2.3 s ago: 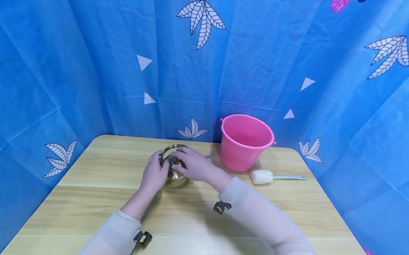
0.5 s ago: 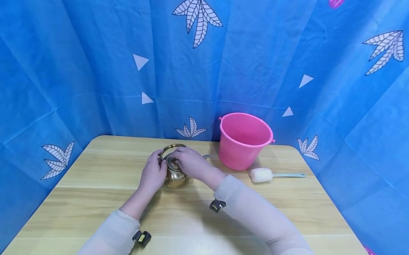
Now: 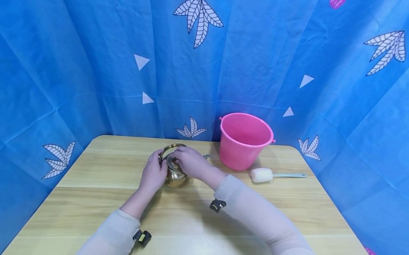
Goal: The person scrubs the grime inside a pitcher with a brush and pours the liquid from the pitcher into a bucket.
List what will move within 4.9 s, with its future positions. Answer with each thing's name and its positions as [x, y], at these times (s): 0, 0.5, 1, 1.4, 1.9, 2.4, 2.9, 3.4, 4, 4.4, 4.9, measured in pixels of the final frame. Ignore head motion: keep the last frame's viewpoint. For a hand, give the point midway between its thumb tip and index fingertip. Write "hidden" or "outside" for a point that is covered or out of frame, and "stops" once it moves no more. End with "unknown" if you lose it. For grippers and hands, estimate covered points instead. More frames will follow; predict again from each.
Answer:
round metal kettle lid with knob: [176, 162] [177, 162] [176, 162] [176, 162] [176, 162] [177, 162] [180, 162] [184, 162] [189, 163] [193, 162] [200, 162]
right hand: [171, 159] [171, 159] [171, 159] [171, 158] [172, 158] [173, 159] [176, 160] [180, 160] [186, 160] [189, 160] [195, 161]

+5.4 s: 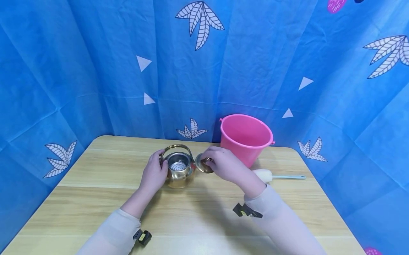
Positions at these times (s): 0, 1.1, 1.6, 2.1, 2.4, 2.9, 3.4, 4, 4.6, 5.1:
round metal kettle lid with knob: [204, 164] [217, 167] [221, 170] [225, 174] [227, 176] [231, 180] [233, 185] [237, 189] [242, 193] [245, 198]
right hand: [200, 162] [213, 166] [217, 170] [222, 175] [224, 176] [228, 181] [231, 188] [237, 191] [240, 195] [243, 199]

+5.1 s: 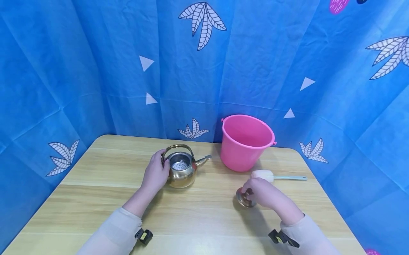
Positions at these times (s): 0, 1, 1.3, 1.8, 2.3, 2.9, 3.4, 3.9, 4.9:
round metal kettle lid with knob: [246, 198] [251, 204] stops
right hand: [244, 199] [249, 205] [250, 206] [250, 207] [250, 206] [248, 206] [248, 205] [248, 203] [246, 196]

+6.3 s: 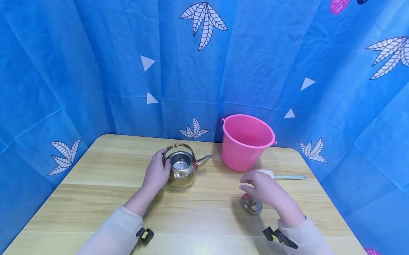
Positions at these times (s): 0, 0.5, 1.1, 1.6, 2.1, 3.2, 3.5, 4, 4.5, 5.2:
right hand: [238, 187] [234, 184] [230, 181] [225, 179] [221, 175] [211, 169] [206, 167] [199, 166] [192, 162] [184, 162]

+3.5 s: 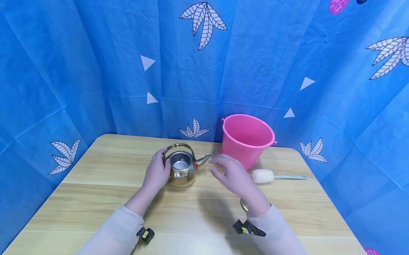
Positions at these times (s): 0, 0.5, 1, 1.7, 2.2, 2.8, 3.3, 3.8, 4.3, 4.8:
right hand: [206, 167] [199, 165] [192, 162] [184, 161] [178, 163] unknown

